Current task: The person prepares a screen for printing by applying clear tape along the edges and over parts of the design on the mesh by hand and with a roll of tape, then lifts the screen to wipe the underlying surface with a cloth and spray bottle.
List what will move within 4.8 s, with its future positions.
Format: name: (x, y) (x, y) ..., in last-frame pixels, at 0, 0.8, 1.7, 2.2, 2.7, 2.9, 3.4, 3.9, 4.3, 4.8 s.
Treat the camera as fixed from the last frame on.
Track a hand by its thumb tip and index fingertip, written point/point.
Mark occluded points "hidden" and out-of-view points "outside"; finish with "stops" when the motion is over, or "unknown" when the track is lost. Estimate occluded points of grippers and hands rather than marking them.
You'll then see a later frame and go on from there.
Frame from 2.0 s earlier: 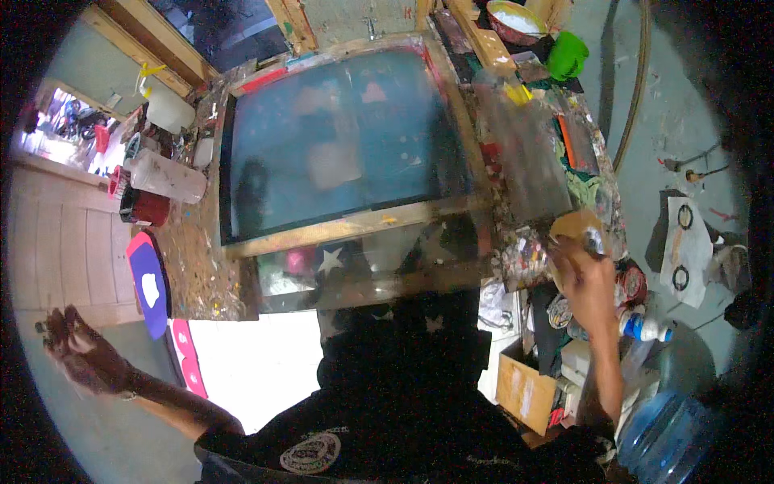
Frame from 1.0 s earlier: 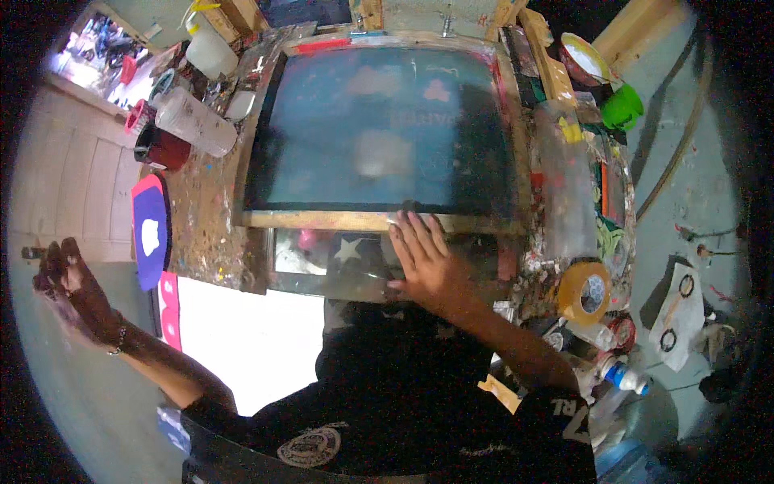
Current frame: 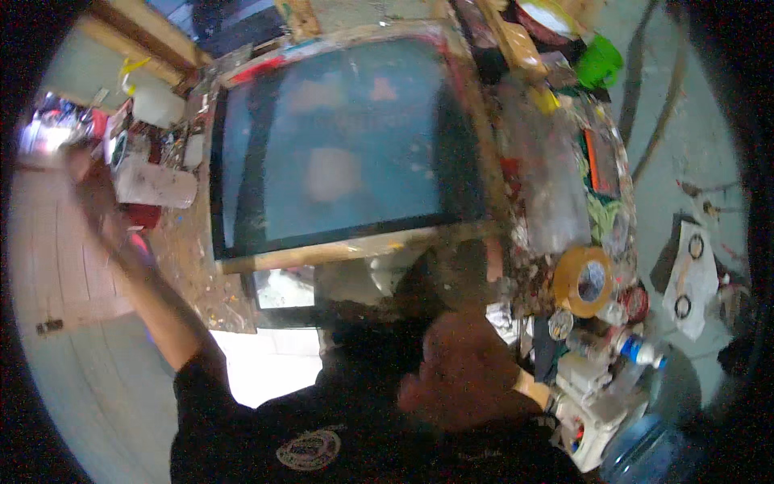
roll of clear yellowish tape: (584, 281) (584, 281) (584, 281) (584, 281) (584, 281) (588, 274) (516, 356) (470, 349) (478, 380) (543, 440)
strip of clear tape: (282, 309) (347, 161) (346, 191) hidden hidden hidden hidden hidden hidden hidden
strip of clear tape: hidden hidden hidden hidden hidden hidden hidden hidden (349, 314) (280, 412)
left hand: (76, 166)/(80, 140) (338, 79)/(322, 63) (360, 178)/(324, 118) (353, 225)/(345, 166) (359, 264)/(357, 229) (358, 266)/(350, 225) (522, 371)/(542, 322) (461, 327)/(469, 316) (214, 282)/(266, 218) (63, 400)/(63, 389)
right hand: (409, 376)/(423, 307) (325, 320)/(348, 264) (312, 306)/(346, 251) (298, 344)/(300, 291) (566, 314)/(588, 287) (554, 284)/(562, 268) (529, 349)/(527, 335) (455, 375)/(505, 304) (467, 389)/(460, 366) (511, 467)/(509, 446)

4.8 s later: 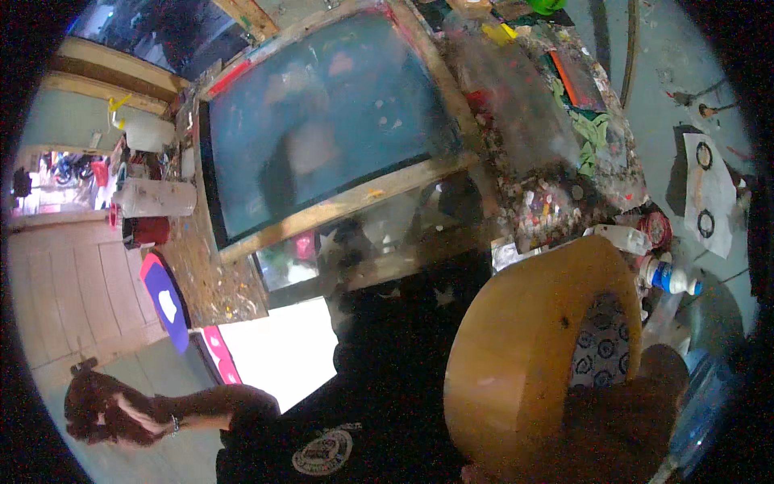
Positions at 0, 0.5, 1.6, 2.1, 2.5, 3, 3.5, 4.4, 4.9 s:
roll of clear yellowish tape: (544, 363) (618, 203) (606, 194) stops
strip of clear tape: (274, 357) (247, 447) (293, 354) (309, 331) (367, 153) (421, 94) stops
left hand: (77, 385)/(74, 368) (83, 331)/(76, 316) (90, 162)/(94, 179) (86, 167)/(90, 183) (222, 55)/(227, 37) (380, 39)/(380, 30) (391, 42)/(378, 23) (404, 63)/(375, 30) (423, 97)/(396, 51)
right hand: (510, 407)/(503, 378) (598, 201)/(599, 198) (548, 370)/(589, 239) (560, 380)/(579, 274) (449, 265)/(450, 202) (432, 194)/(449, 159) (422, 195)/(449, 161) (428, 186)/(453, 152) (423, 182)/(446, 152)

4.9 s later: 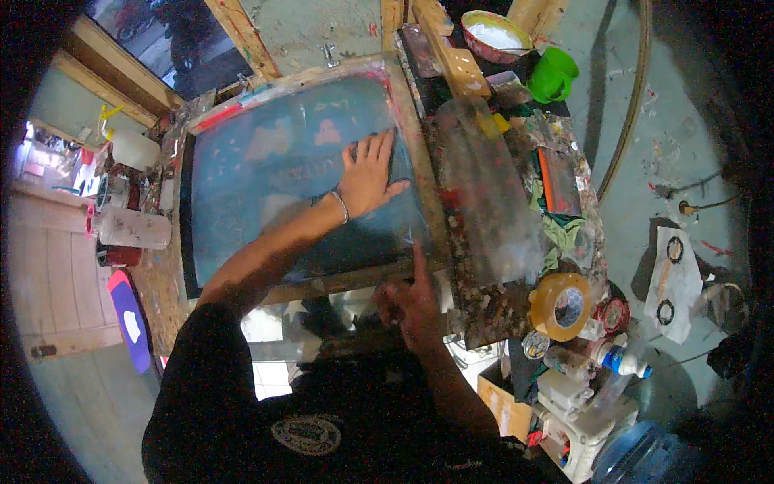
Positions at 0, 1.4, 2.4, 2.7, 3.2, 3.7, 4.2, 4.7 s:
roll of clear yellowish tape: (561, 306) (561, 306) (561, 306) (565, 299) (520, 375) (423, 406) (412, 405) (398, 402)
left hand: (405, 182)/(389, 132) (397, 175)/(364, 126) (372, 132)/(357, 107) (387, 141)/(373, 118) (500, 394)/(513, 353) (427, 384)/(432, 370) (400, 385)/(399, 371) (375, 378)/(377, 373)
right hand: (389, 283)/(416, 248) (417, 302)/(416, 281) (474, 319)/(480, 298) (545, 307)/(558, 293) (533, 361)/(533, 353) (445, 379)/(451, 347) (416, 386)/(424, 355) (392, 424)/(409, 367)

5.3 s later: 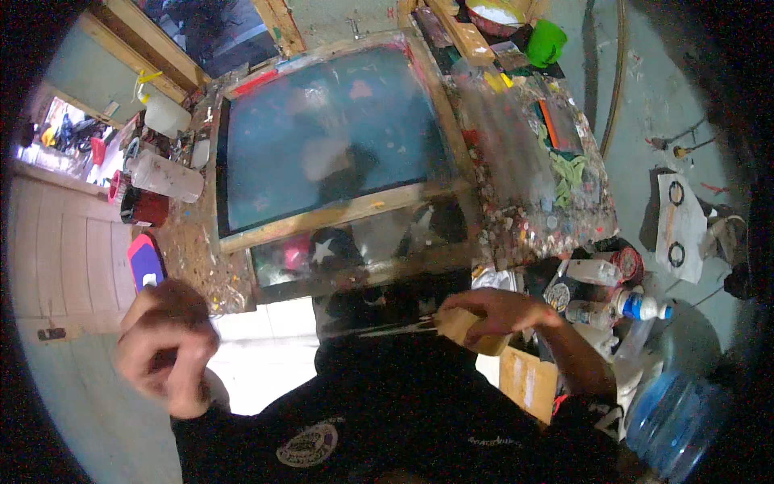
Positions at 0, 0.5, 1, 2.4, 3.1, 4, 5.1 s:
roll of clear yellowish tape: (472, 329) (534, 333) (565, 258) (565, 215) stops
strip of clear tape: (339, 329) (288, 409) (252, 464) (312, 344) (379, 191) (385, 187) (391, 190)
left hand: (204, 336)/(192, 332) (85, 362)/(75, 373) (97, 338)/(98, 335) (130, 280)/(128, 260) (311, 207)/(308, 196) (345, 196)/(354, 190) (341, 206)/(344, 205)
right hand: (464, 341)/(441, 316) (465, 411)/(456, 369) (549, 330)/(550, 302) (481, 274)/(469, 242) (451, 168)/(448, 158) (440, 166)/(438, 165) (441, 182)/(440, 182)

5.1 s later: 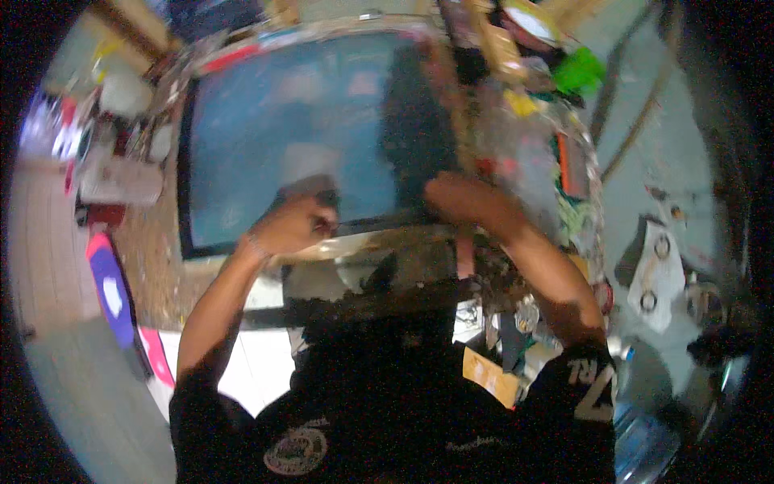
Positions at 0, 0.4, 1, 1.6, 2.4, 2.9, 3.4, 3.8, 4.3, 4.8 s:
roll of clear yellowish tape: (573, 269) (570, 277) (543, 307) (484, 365) (474, 370) (464, 347) (474, 362) (529, 431) (521, 419) (460, 380)
strip of clear tape: hidden hidden hidden hidden hidden (380, 312) (333, 397) (317, 399) (298, 401) (279, 403)
left hand: (323, 231)/(325, 228) (266, 235)/(262, 228) (503, 337)/(509, 309) (471, 350)/(483, 335) (461, 350)/(463, 342) (360, 299)/(363, 296) (161, 417)/(149, 399) unknown
right hand: (437, 209)/(435, 208) (547, 273)/(554, 256) (543, 312)/(534, 303) (473, 354)/(470, 348) (460, 362)/(457, 344) (452, 379)/(467, 327) (459, 384)/(441, 363) (473, 482)/(484, 459) (473, 483)/(494, 452) (456, 427)/(429, 377)

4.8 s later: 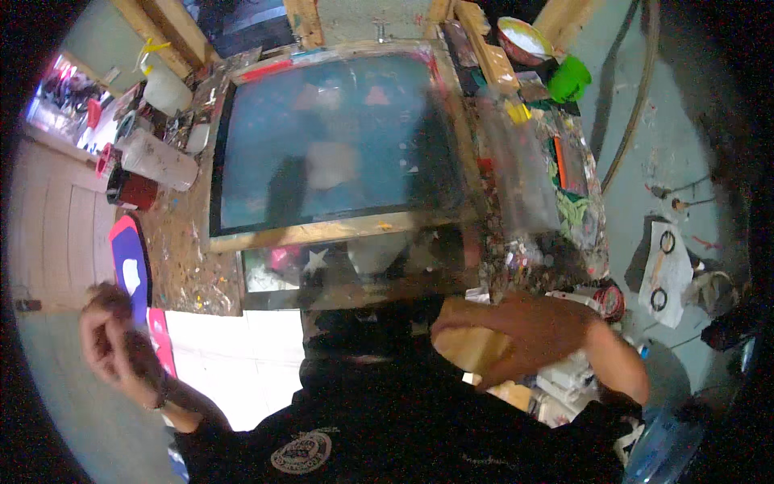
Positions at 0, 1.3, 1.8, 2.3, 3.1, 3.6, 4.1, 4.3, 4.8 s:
roll of clear yellowish tape: (474, 344) (566, 274) stops
strip of clear tape: (296, 329) (256, 455) (245, 438) (306, 380) (389, 122) stops
left hand: (111, 329)/(109, 320) (60, 339)/(53, 303) (68, 310)/(68, 272) (89, 239)/(92, 212) (322, 130)/(317, 119) (324, 132)/(310, 111) (328, 134)/(313, 112) stops
right hand: (470, 385)/(444, 335) (548, 282)/(552, 277) (542, 333)/(568, 276) (549, 261)/(537, 250) (460, 121)/(480, 103) (456, 126)/(471, 110) (456, 125)/(466, 102) (459, 120)/(464, 103) (462, 112)/(465, 110)

